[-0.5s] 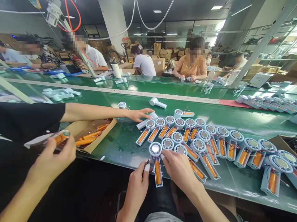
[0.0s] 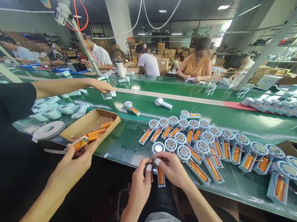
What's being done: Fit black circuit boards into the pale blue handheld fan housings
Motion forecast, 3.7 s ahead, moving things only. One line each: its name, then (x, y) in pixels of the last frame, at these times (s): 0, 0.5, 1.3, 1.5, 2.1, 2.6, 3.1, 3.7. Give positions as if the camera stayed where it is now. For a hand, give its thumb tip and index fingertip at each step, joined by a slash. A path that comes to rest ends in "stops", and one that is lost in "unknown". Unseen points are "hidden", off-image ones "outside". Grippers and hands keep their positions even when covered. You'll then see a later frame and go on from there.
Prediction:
left hand: (151, 166)/(153, 162) (155, 163)/(155, 165) (152, 168)/(152, 160) (151, 169)/(154, 159) (154, 166)/(155, 159) (153, 165)/(156, 160) (151, 167)/(153, 155) (147, 171)/(157, 160)
right hand: (156, 159)/(152, 160) (160, 165)/(153, 158) (160, 160)/(157, 162) (161, 160)/(158, 165) (160, 159)/(157, 163) (161, 158)/(154, 158) (172, 156)/(167, 152) (168, 167)/(161, 164)

